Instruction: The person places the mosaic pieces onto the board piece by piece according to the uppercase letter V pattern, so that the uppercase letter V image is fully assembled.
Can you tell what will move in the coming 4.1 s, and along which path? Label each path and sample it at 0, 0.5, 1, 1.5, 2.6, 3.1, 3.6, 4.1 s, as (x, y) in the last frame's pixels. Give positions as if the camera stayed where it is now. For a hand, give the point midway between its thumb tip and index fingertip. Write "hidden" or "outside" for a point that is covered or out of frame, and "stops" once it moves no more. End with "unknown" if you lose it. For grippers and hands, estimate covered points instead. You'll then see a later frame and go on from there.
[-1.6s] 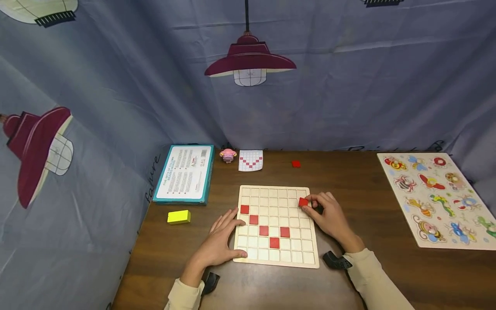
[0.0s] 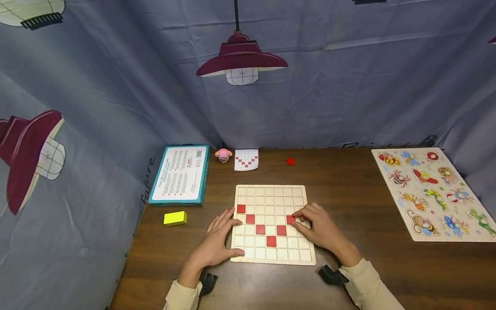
red square mosaic tile: (291, 162) (291, 162) (291, 162) (291, 162) (294, 162) (304, 172) (302, 205) (301, 210)
right hand: (297, 222) (299, 223) (312, 202) (307, 170) (302, 163) (312, 174) (311, 207) (309, 213)

